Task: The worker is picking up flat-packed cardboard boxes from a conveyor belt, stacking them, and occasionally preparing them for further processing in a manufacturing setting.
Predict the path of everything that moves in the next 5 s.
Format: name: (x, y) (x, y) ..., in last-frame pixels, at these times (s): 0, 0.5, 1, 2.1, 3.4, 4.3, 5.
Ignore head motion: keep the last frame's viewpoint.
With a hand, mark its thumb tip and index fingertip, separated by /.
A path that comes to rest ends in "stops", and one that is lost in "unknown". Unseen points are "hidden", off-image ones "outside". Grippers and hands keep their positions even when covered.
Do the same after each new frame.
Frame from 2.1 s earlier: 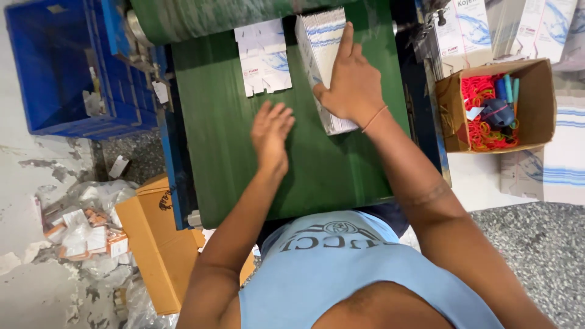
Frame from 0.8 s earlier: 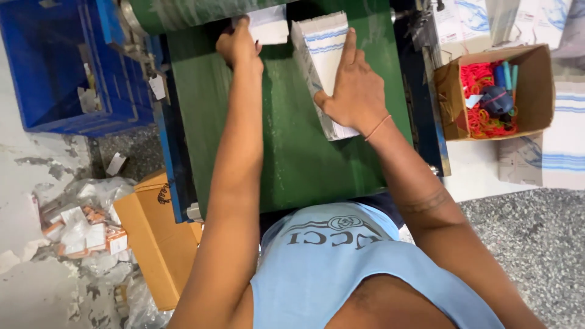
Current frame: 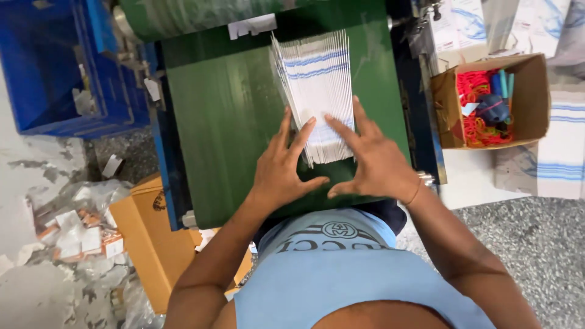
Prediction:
thick stack of flat white-and-blue cartons: (316, 96) (316, 66) (319, 57) (316, 64) (311, 51) (314, 63) (303, 88)
small batch of flat white cartons: (252, 27) (252, 27) (252, 27) (252, 27) (247, 19) (209, 44) hidden
left hand: (326, 182)/(313, 120) (320, 129)/(294, 55) (333, 132)/(298, 52) (339, 141)/(293, 70) (222, 28)/(221, 28) (196, 59)/(194, 55) (311, 159)/(277, 88)
right hand: (328, 196)/(327, 112) (320, 134)/(325, 70) (315, 124)/(333, 45) (307, 102)/(338, 34) (309, 83)/(340, 10) (315, 98)/(342, 29) (316, 175)/(317, 99)

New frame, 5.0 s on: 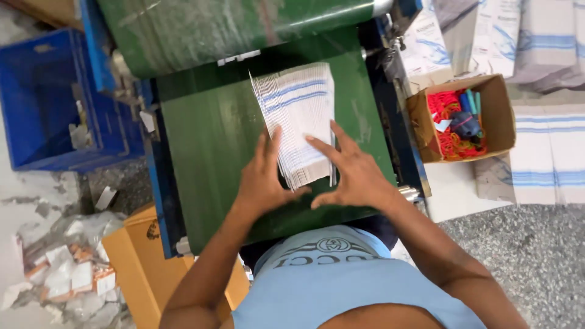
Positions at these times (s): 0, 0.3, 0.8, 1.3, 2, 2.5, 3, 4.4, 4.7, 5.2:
thick stack of flat white-and-blue cartons: (298, 123) (311, 93) (316, 89) (314, 83) (312, 90) (306, 89) (306, 91) (383, 188) (428, 206) (452, 202)
left hand: (308, 188)/(274, 124) (317, 154)/(293, 81) (326, 151)/(301, 75) (320, 154)/(290, 85) (225, 51)/(230, 58) (228, 68)/(223, 69) (232, 69)/(230, 65) (372, 145)/(380, 155) (428, 151)/(424, 145) (438, 152)/(437, 145)
right hand: (313, 204)/(311, 133) (317, 158)/(316, 93) (325, 146)/(323, 84) (308, 119)/(341, 49) (308, 120)/(338, 52) (302, 118)/(332, 49) (304, 122)/(334, 55) (392, 222)/(382, 190) (429, 236)/(413, 203) (450, 228)/(433, 200)

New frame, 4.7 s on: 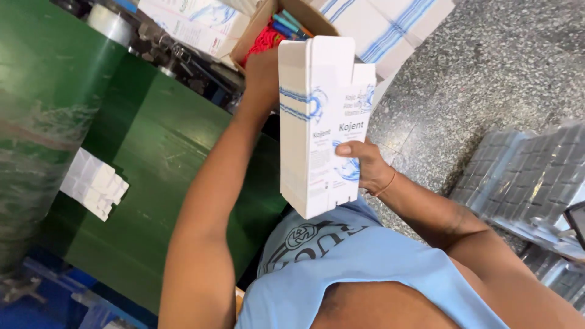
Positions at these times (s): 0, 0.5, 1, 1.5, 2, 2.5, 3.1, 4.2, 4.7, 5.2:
thick stack of flat white-and-blue cartons: (324, 126) (341, 100) (321, 126) (303, 132) (298, 131) (300, 75) (259, 112) hidden hidden hidden
left hand: (297, 65)/(291, 62) (289, 73)/(283, 67) (290, 140)/(292, 134) (188, 109)/(209, 109) (259, 117)/(271, 104) (278, 137)/(256, 155) (283, 172)/(264, 136) (297, 152)/(294, 145) (251, 151)/(247, 148) (153, 217)/(124, 221)
right hand: (343, 152)/(315, 132) (355, 127)/(330, 110) (354, 146)/(320, 130) (348, 154)/(310, 132) (311, 155)/(294, 107) (310, 84)/(296, 72) (282, 131)/(284, 84) unknown

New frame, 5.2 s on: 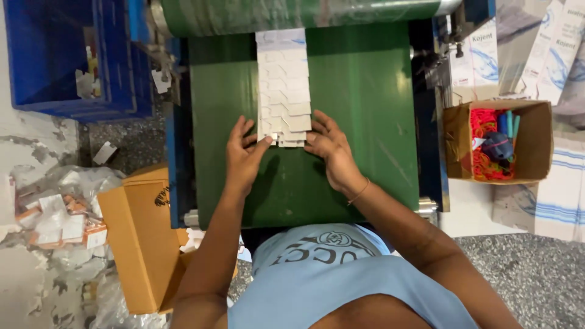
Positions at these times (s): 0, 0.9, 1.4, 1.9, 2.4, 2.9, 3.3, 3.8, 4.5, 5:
thin stack of flat white-and-blue cartons: (283, 89) (285, 71) (287, 66) (288, 70) (283, 76) (279, 69) (281, 70) (284, 70) (291, 70) (289, 69)
left hand: (267, 138)/(242, 115) (282, 68)/(264, 55) (286, 68)/(256, 51) (287, 69)/(262, 53) (278, 67)/(264, 56) (280, 69)/(265, 56) (282, 70)/(268, 63) (283, 76)/(266, 62) (281, 84)/(270, 65) (279, 91)/(255, 68)
right hand: (312, 137)/(314, 112) (295, 75)/(302, 53) (297, 76)/(305, 55) (293, 78)/(311, 50) (293, 79)/(310, 56) (289, 81)/(301, 55) (291, 83)/(302, 55) (292, 85)/(303, 60) (294, 101)/(308, 70) (295, 104)/(310, 73)

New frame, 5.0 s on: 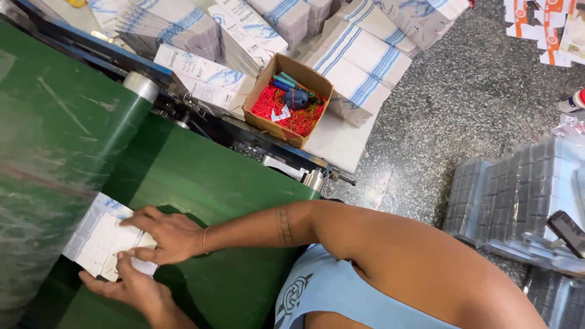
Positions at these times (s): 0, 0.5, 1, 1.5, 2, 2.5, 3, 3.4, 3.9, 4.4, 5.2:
thin stack of flat white-and-blue cartons: (108, 238) (100, 234) (122, 243) (115, 243) (163, 218) (151, 196) (168, 192) (167, 196) (172, 198) (161, 207) (177, 203)
left hand: (125, 256)/(86, 265) (121, 251)/(84, 254) (139, 247)/(107, 256) (125, 245)/(91, 247) (206, 266)/(158, 243) (215, 215)/(137, 201) (191, 218)/(148, 195) (177, 218)/(161, 201) (185, 216)/(164, 204) (178, 217)/(164, 207) (195, 220)/(170, 208)
right hand: (138, 256)/(123, 223) (138, 245)/(128, 213) (132, 238)/(107, 219) (121, 254)/(99, 229) (214, 273)/(167, 224) (191, 227)/(147, 192) (189, 220)/(152, 165) (181, 215)/(142, 165) (188, 214)/(150, 167) (176, 223)/(140, 178) (189, 212)/(149, 171)

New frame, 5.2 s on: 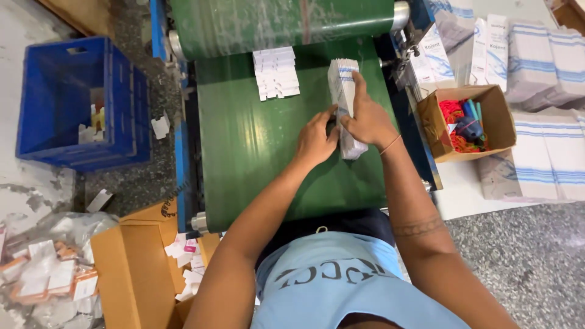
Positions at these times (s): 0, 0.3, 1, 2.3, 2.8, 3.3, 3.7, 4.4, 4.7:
thin stack of flat white-and-blue cartons: (346, 107) (344, 110) (353, 85) (391, 100) (363, 113) (350, 84) (353, 89) (348, 87) (348, 88)
small batch of flat white cartons: (276, 73) (276, 73) (276, 73) (268, 139) hidden hidden hidden hidden hidden
left hand: (337, 130)/(335, 106) (335, 131)/(333, 110) (278, 123)/(272, 117) (251, 166)/(243, 148) (360, 179)/(353, 103) (345, 141)/(342, 72) (358, 145)/(347, 77) (356, 144)/(335, 79) (356, 145)/(335, 83)
right hand: (345, 120)/(359, 71) (340, 124)/(356, 75) (351, 98)/(367, 50) (393, 113)/(408, 65) (358, 168)/(365, 107) (348, 138)/(350, 82) (351, 138)/(357, 81) (347, 104)/(367, 57) (345, 106)/(366, 59)

